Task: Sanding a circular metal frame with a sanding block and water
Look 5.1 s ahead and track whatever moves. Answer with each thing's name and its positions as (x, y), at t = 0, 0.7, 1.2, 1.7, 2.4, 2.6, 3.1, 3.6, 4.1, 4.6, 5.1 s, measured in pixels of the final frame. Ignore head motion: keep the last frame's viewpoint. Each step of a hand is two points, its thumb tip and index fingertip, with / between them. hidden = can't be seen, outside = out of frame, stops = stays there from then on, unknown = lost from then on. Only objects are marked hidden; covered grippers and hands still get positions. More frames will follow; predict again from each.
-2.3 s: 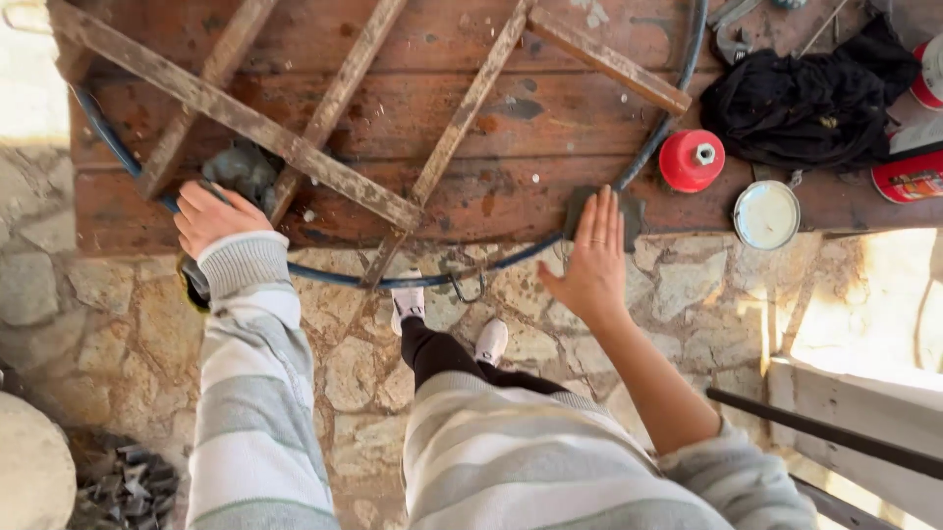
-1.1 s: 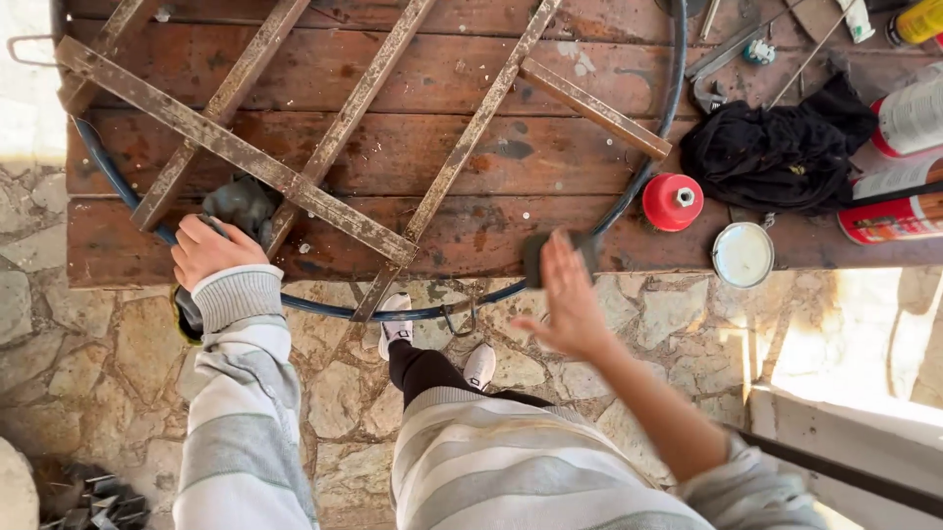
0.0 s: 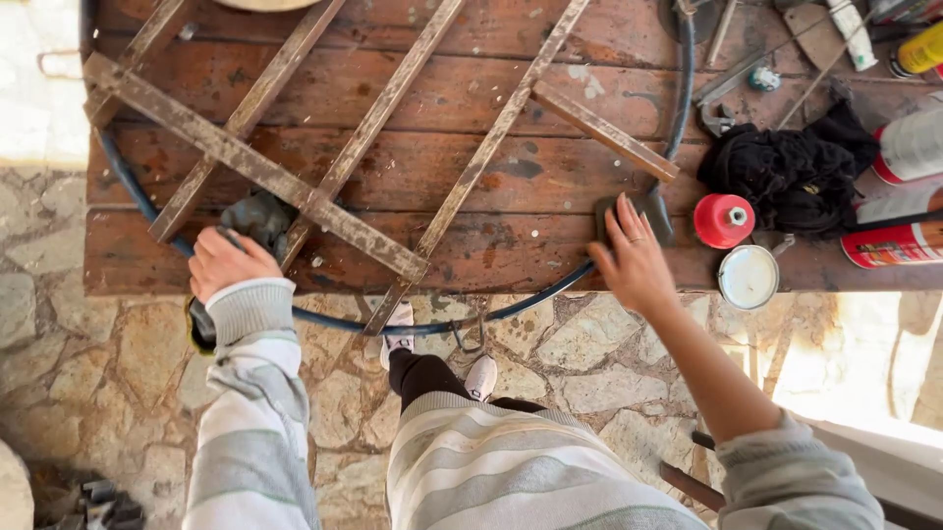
dark grey sanding pad: (634, 219) (604, 262) (609, 265) (635, 232) (639, 219) (613, 248) (639, 214) (612, 249) (636, 214) (617, 251) (613, 252)
right hand: (604, 245)/(614, 213) (567, 301)/(595, 241) (557, 263)/(614, 236) (572, 231)/(633, 213) (581, 220)/(644, 203) (555, 240)/(622, 223) (581, 213)/(647, 199) (547, 241)/(624, 226) (574, 210)/(643, 195) (557, 236)/(628, 222) (547, 233)/(619, 222)

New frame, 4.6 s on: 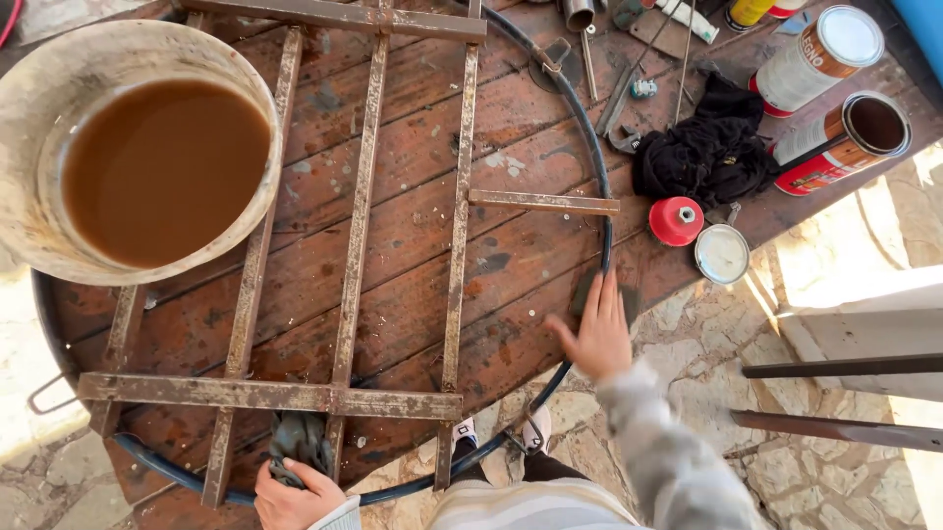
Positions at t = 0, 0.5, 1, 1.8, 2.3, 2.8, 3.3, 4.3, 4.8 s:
dark grey sanding pad: (606, 297) (603, 301) (605, 252) (610, 259) (606, 269) (605, 290) (609, 272) (603, 297) (593, 322)
right hand: (549, 311)/(600, 266) (540, 313)/(593, 271) (555, 271)/(602, 237) (557, 270)/(604, 234) (551, 280)/(601, 242) (549, 305)/(600, 262) (555, 288)/(604, 249) (551, 310)/(598, 268) (540, 335)/(591, 292)

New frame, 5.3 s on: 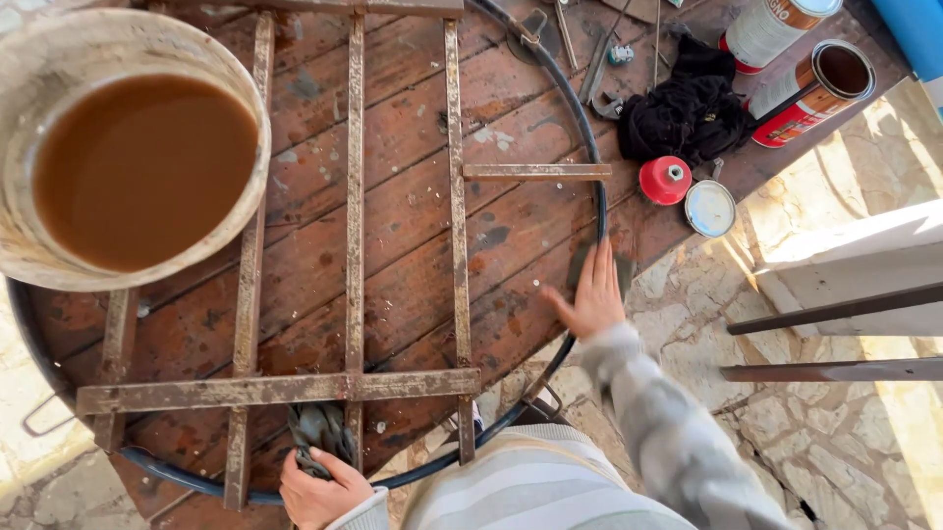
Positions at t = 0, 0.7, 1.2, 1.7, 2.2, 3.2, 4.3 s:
dark grey sanding pad: (600, 271) (580, 309) (585, 303) (598, 254) (601, 250) (594, 287) (602, 259)
left hand: (309, 447)/(296, 454) (302, 446)/(289, 456) (303, 448)/(290, 456) (303, 445)/(289, 454) (302, 446)/(288, 454) (290, 451)/(281, 467) (282, 453)/(273, 470)
right hand: (543, 290)/(594, 245) (527, 328)/(582, 282) (529, 321)/(583, 276) (542, 275)/(592, 237) (541, 271)/(591, 230) (541, 306)/(586, 257) (550, 280)/(589, 230)

